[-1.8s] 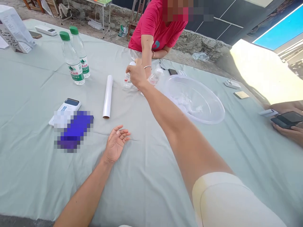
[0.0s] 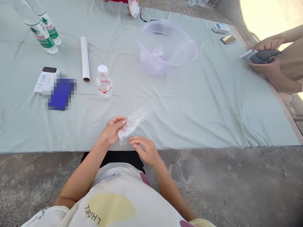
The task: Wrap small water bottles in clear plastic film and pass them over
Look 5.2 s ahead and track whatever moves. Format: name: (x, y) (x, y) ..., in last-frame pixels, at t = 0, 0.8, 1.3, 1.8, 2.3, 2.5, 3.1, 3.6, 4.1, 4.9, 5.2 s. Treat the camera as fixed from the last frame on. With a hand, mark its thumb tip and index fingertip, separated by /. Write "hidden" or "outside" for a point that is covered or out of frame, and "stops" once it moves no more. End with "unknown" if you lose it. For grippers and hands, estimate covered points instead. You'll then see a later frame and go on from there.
small water bottle with white cap and red label: (104, 83) (104, 83) (104, 83) (104, 83) (104, 83) (104, 83) (104, 83) (104, 83) (104, 83) (104, 83) (104, 76)
sheet of clear plastic film: (132, 124) (120, 121) (119, 118) (111, 121) (114, 120) (122, 119) (117, 118) (121, 121) (119, 127) (120, 122) (121, 120)
left hand: (127, 121)/(124, 119) (94, 124)/(97, 122) (99, 121)/(104, 116) (113, 127)/(122, 124) (112, 133)/(104, 113) (110, 132)/(105, 112) (111, 132)/(105, 110) (110, 131)/(105, 110) (114, 135)/(111, 111) (114, 130)/(110, 105) (114, 129)/(110, 105)
right hand: (133, 144)/(128, 144) (144, 120)/(145, 119) (146, 121)/(141, 119) (117, 119)/(113, 114) (122, 114)/(122, 107) (139, 111)/(140, 104) (136, 122)/(138, 126) (154, 126)/(157, 129) (115, 120)/(112, 112) (106, 95)/(116, 73) (97, 83)/(106, 72)

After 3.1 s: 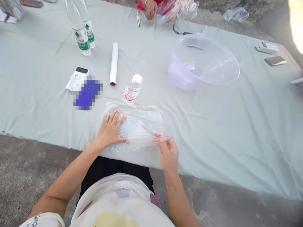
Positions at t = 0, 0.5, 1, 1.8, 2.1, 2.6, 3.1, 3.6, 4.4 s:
small water bottle with white cap and red label: (133, 90) (133, 90) (133, 90) (133, 90) (135, 84) (131, 125) (123, 125) (117, 124) (114, 129)
sheet of clear plastic film: (136, 127) (139, 132) (137, 137) (138, 132) (140, 130) (143, 129) (143, 129) (141, 130) (137, 133)
left hand: (127, 140)/(124, 117) (126, 139)/(124, 116) (130, 144)/(130, 118) (131, 139)/(131, 112) (131, 139)/(130, 112) (130, 132)/(127, 106) (113, 127)/(114, 107) (109, 136)/(110, 137) (116, 143)/(111, 137)
right hand: (159, 138)/(159, 141) (177, 146)/(180, 149) (134, 130)/(132, 121) (132, 103)/(145, 82) (126, 89)/(135, 80) (134, 118)/(130, 115) (122, 117)/(124, 119) (112, 120)/(124, 118) (115, 110)/(106, 111)

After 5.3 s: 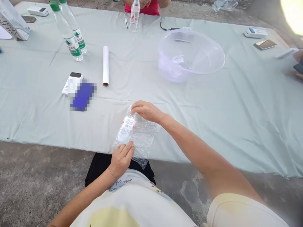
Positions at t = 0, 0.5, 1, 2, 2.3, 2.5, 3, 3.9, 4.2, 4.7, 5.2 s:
small water bottle with white cap and red label: (126, 128) (128, 127) (127, 128) (128, 121) (137, 124) (147, 130) (151, 135) (141, 109) (145, 85) (148, 55) (150, 16)
sheet of clear plastic film: (137, 136) (137, 132) (137, 137) (131, 123) (139, 122) (147, 130) (151, 135) (140, 108) (145, 85) (148, 55) (150, 16)
left hand: (130, 148)/(134, 148) (136, 160)/(142, 157) (128, 140)/(122, 130) (130, 144)/(131, 134) (143, 154)/(150, 151) (153, 161)/(160, 163) (151, 153)/(150, 135) (128, 90)/(137, 92) (128, 95)/(138, 96) (136, 97)/(142, 99) (138, 98)/(143, 99)
right hand: (136, 110)/(131, 115) (160, 114)/(153, 114) (135, 111)/(136, 109) (140, 105)/(139, 100) (156, 100)/(152, 99) (151, 107)/(147, 103) (160, 114)/(157, 110) (141, 94)/(128, 100) (145, 57)/(138, 60) (142, 32)/(138, 34) (169, 49)/(175, 39)

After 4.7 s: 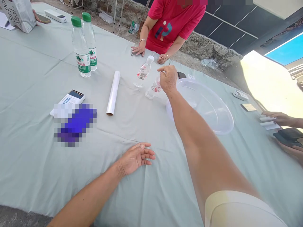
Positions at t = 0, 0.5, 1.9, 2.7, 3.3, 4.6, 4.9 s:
small water bottle with white cap and red label: (143, 73) (143, 73) hidden (125, 147) stops
small water bottle with white cap and red label: (155, 87) (165, 56) (165, 56) (165, 56) (165, 56) hidden hidden
sheet of clear plastic film: (155, 87) (165, 56) (165, 56) (165, 56) (165, 56) hidden hidden
sheet of clear plastic film: hidden hidden hidden (158, 223) (146, 203) (152, 222) (144, 216)
left hand: (145, 145)/(151, 146) (147, 147)/(151, 146) (141, 144)/(146, 145) outside (149, 209)/(137, 199) (146, 226)/(142, 190) (152, 220)/(137, 185)
right hand: (161, 71)/(156, 71) (184, 95)/(190, 87) unknown

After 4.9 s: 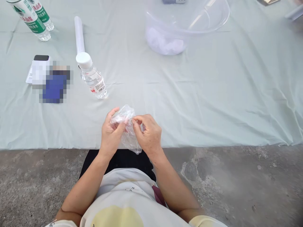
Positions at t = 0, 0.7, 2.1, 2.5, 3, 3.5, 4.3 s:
sheet of clear plastic film: (126, 124) (118, 132) (133, 123) (141, 108) (142, 115) (140, 114) (142, 119)
left hand: (129, 121)/(118, 108) (109, 121)/(110, 111) (126, 124)/(131, 122) (133, 137)/(127, 112) (130, 142)/(125, 115) (127, 145)/(123, 118) (126, 146)/(122, 116)
right hand: (135, 121)/(133, 122) (124, 122)/(123, 119) (157, 106)/(156, 105) (169, 85)/(169, 82) (155, 83)/(153, 78) (154, 86)/(157, 86) (120, 128)/(122, 129)

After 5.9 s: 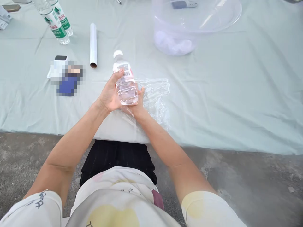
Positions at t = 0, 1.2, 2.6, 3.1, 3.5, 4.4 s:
small water bottle with white cap and red label: (125, 81) (121, 105) (123, 105) (121, 106) (134, 110) (156, 113)
sheet of clear plastic film: (149, 104) (144, 106) (137, 113) (137, 112) (147, 108) (163, 109)
left hand: (121, 67)/(131, 78) (127, 105)/(120, 107) (110, 125)/(103, 124) (108, 127)/(110, 130) (128, 137)/(130, 142) (168, 149)/(168, 153)
right hand: (114, 101)/(120, 85) (121, 90)/(122, 85) (118, 86)/(115, 86) (124, 82)/(121, 86) (141, 85)/(134, 91) (158, 102)/(159, 103)

